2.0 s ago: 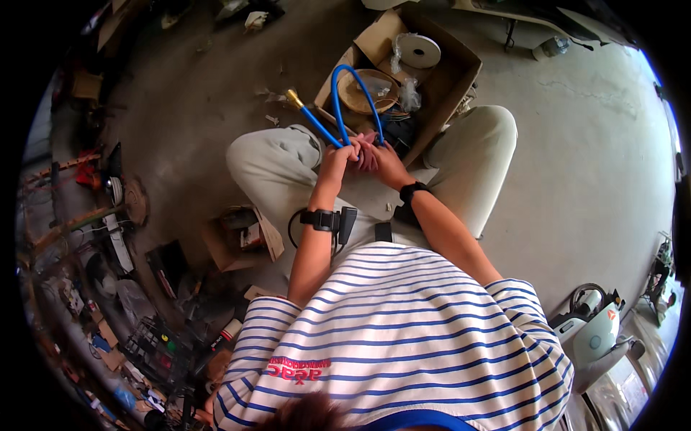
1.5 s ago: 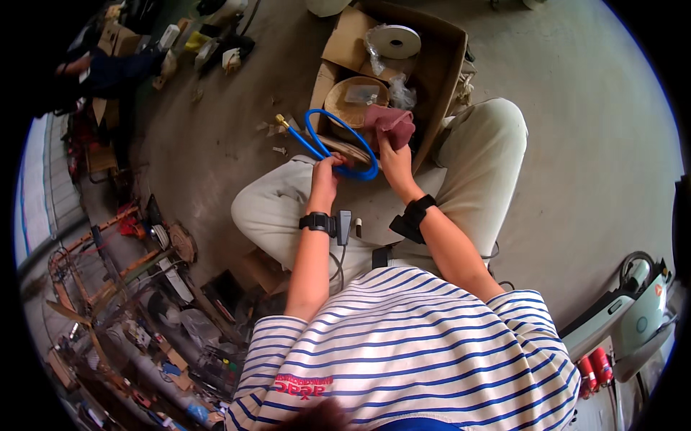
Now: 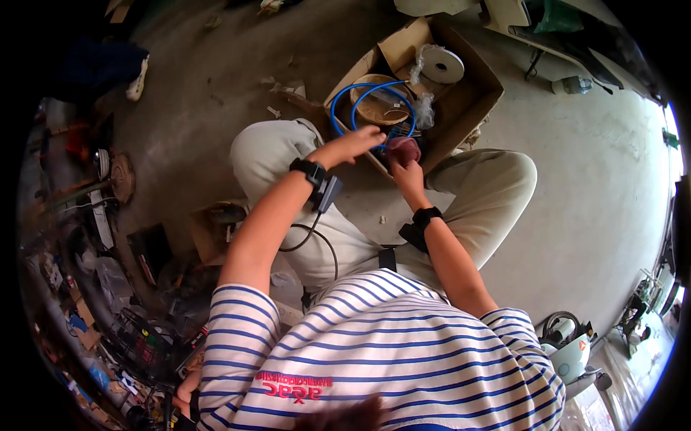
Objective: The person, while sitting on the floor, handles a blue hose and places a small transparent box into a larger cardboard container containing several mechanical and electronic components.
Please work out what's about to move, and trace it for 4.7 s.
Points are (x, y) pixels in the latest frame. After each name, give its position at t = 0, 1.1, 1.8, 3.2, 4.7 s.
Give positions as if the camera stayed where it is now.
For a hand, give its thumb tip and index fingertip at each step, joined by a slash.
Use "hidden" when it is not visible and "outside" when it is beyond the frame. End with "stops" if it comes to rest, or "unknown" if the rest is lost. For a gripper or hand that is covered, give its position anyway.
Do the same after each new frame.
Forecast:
dark red cloth: (403, 151) (338, 153) (372, 144) (366, 215) (373, 203)
small clear plastic hinged box: (387, 99) (390, 95) (425, 37) (369, 170) (387, 162)
left hand: (384, 133)/(377, 130) (337, 174)/(337, 168) (376, 133)/(376, 126) (362, 179)/(375, 167) (370, 169)/(378, 165)
right hand: (389, 158)/(393, 160) (401, 99)/(402, 90) (424, 62)/(427, 58) (387, 193)/(388, 180) (400, 175)/(399, 148)

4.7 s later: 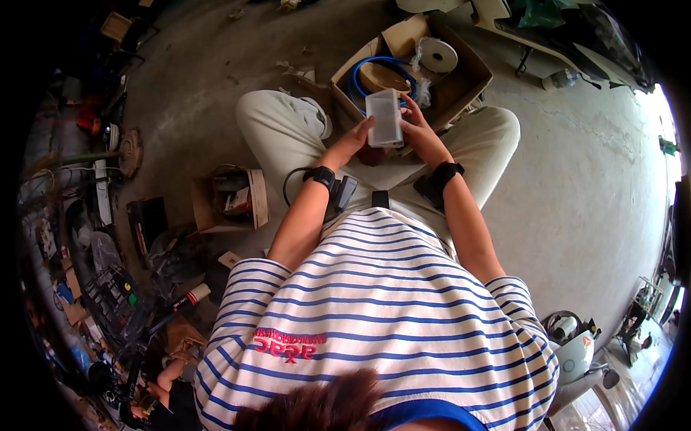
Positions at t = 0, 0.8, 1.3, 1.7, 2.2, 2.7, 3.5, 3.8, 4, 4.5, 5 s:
dark red cloth: (371, 154) (369, 158) (361, 153) (374, 145) (385, 144) (403, 128) (396, 107) (400, 111) (399, 114) (406, 117) (412, 138)
small clear plastic hinged box: (384, 117) (382, 129) (380, 128) (376, 122) (370, 106) (367, 111) (374, 119) (379, 128) (379, 126) (372, 119) (356, 112)
small black component: hidden hidden (396, 116) (390, 112) (381, 106) (380, 110) hidden hidden hidden hidden (368, 116)
left hand: (369, 118)/(377, 123) (387, 130)/(384, 126) (364, 130)/(363, 139) (358, 125)/(366, 128) (351, 122)/(365, 104) (352, 126)/(363, 113) (359, 130)/(361, 131) (364, 132)/(375, 126) (364, 128)/(376, 123) (351, 118)/(362, 116) (331, 114)/(346, 109)
right hand: (396, 123)/(395, 104) (396, 129)/(386, 110) (410, 113)/(410, 104) (409, 113)/(403, 92) (385, 130)/(376, 124) (419, 108)/(415, 108) (393, 120)/(401, 97) (398, 114)/(405, 106) (405, 111)/(409, 109) (434, 103)/(411, 97) (428, 111)/(420, 111)

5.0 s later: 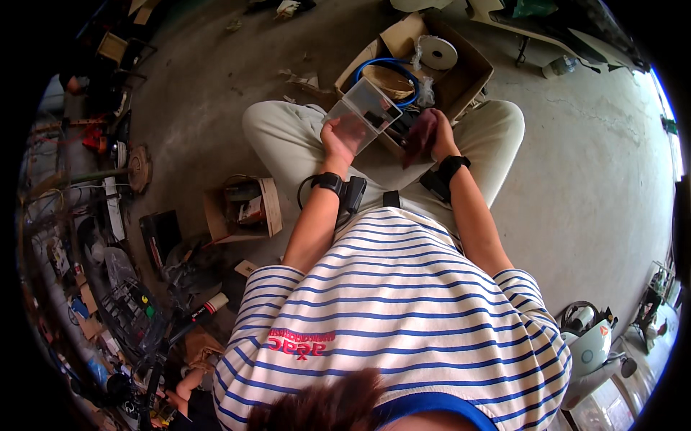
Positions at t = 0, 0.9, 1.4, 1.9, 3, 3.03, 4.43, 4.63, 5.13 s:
dark red cloth: (419, 137) (412, 131) (401, 143) (401, 144) (405, 136) stops
small clear plastic hinged box: (362, 115) (381, 107) (362, 121) (363, 125) (371, 115) (371, 115) (364, 124) stops
small black component: (374, 119) (392, 114) hidden hidden (386, 124) (386, 124) (379, 133) stops
left hand: (337, 119)/(351, 112) (351, 117)/(355, 116) (381, 134)/(374, 116) (380, 139)/(374, 128) (359, 116)/(354, 116) (359, 115)/(353, 115) (363, 115)/(324, 114) (363, 119)/(328, 114) (354, 117)/(333, 113)
right hand: (433, 109)/(424, 109) (407, 115)/(413, 108) (392, 127)/(396, 116) (391, 130)/(394, 119) (402, 116)/(402, 110) (402, 115)/(402, 110) (393, 126)/(394, 112) stops

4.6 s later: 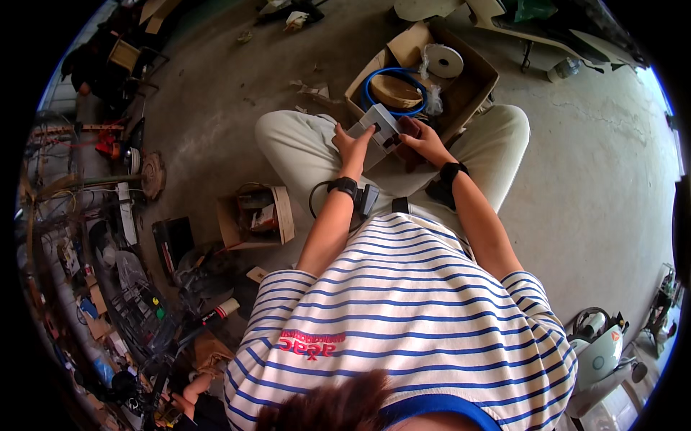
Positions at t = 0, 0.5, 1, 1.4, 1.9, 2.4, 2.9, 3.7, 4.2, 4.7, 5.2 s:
dark red cloth: (409, 147) (412, 145) (413, 144) (408, 141) (420, 138) (383, 149) (378, 155) (411, 130) (409, 133) (405, 155) (393, 152)
small clear plastic hinged box: (374, 135) (377, 132) (379, 131) (374, 128) (378, 127) (371, 131) (374, 129) (390, 142) (391, 142) (388, 142) (382, 137)
left hand: (372, 127)/(338, 123) (364, 126)/(343, 123) (362, 132)/(353, 127) (361, 130)/(350, 121) (350, 125)/(346, 120) (349, 123)/(344, 118) (350, 123)/(347, 119) (366, 127)/(366, 122) (366, 128)/(365, 121) (375, 128)/(376, 120) (364, 126)/(362, 120)
right hand: (401, 136)/(403, 121) (402, 131)/(405, 119) (404, 129)/(406, 117) (408, 127)/(412, 113) (416, 123)/(420, 112) (381, 157)/(368, 148) (372, 158)/(377, 154) (410, 127)/(412, 117) (403, 131)/(404, 126) (393, 141)/(392, 134) (389, 160)/(385, 146)

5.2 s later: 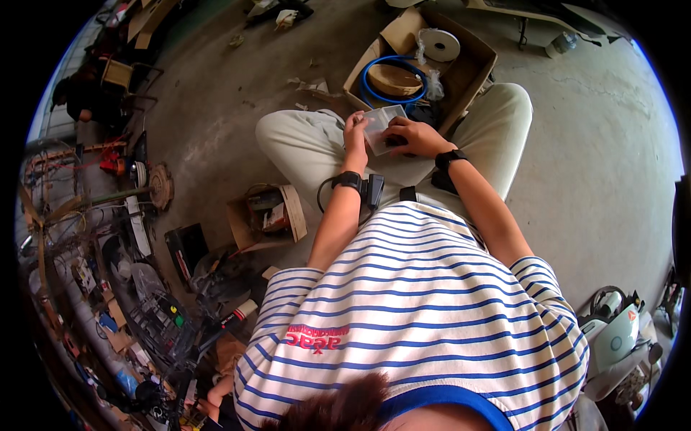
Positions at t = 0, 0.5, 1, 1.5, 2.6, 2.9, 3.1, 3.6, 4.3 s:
dark red cloth: (397, 141) (405, 143) (415, 144) (416, 144) (418, 141) (421, 143) (421, 141) (419, 139) (415, 149)
small clear plastic hinged box: (384, 127) (395, 127) (400, 130) (396, 134) (390, 121) (391, 125) stops
small black component: hidden hidden hidden (394, 124) (391, 110) stops
left hand: (366, 118)/(363, 111) (376, 120)/(374, 113) (387, 125)/(382, 116) (384, 124)/(381, 116) (361, 116)/(357, 110) (369, 118)/(360, 113) (370, 119)/(358, 112) (368, 116)/(362, 117) (374, 119)/(364, 115)
right hand: (394, 150)/(389, 136) (400, 152)/(395, 136) (399, 132)/(403, 117) (404, 117)/(402, 106) (416, 104)/(406, 110) (415, 107)/(407, 110) (412, 111)/(408, 109) (412, 116)/(406, 113) (408, 114)/(398, 117)

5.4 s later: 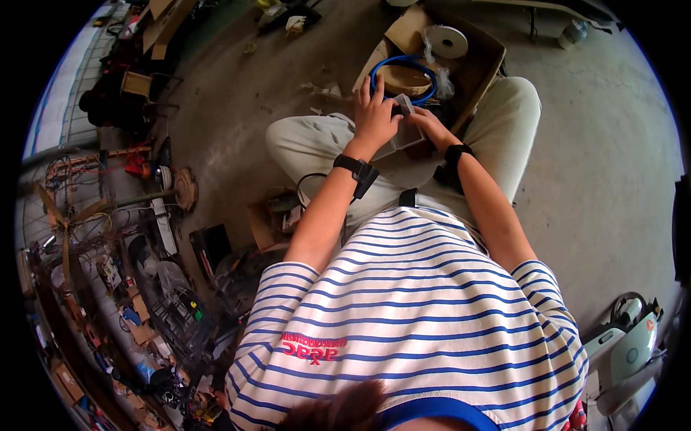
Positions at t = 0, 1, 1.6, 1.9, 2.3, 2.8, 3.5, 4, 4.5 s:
small clear plastic hinged box: (402, 127) (394, 117) (394, 118) (395, 118) (395, 119) (401, 115) (419, 106) (409, 117) (411, 116)
small black component: (396, 111) (372, 121) (374, 111) (375, 111) (376, 110) (383, 104) (401, 91) hidden hidden
left hand: (400, 116)/(395, 104) (374, 127)/(372, 115) (379, 116)/(372, 100) (383, 117)/(373, 92) (265, 145)/(268, 123) (276, 141)/(285, 122) (275, 121)/(284, 96) (401, 115)/(390, 100) (409, 126)/(406, 109)
right hand: (409, 117)/(399, 115) (418, 112)/(402, 102) (419, 112)/(403, 104) (419, 112)/(402, 103) (420, 111)/(402, 103) (425, 107)/(411, 108) (443, 104)/(430, 106) (426, 112)/(411, 104) (427, 112)/(413, 103)

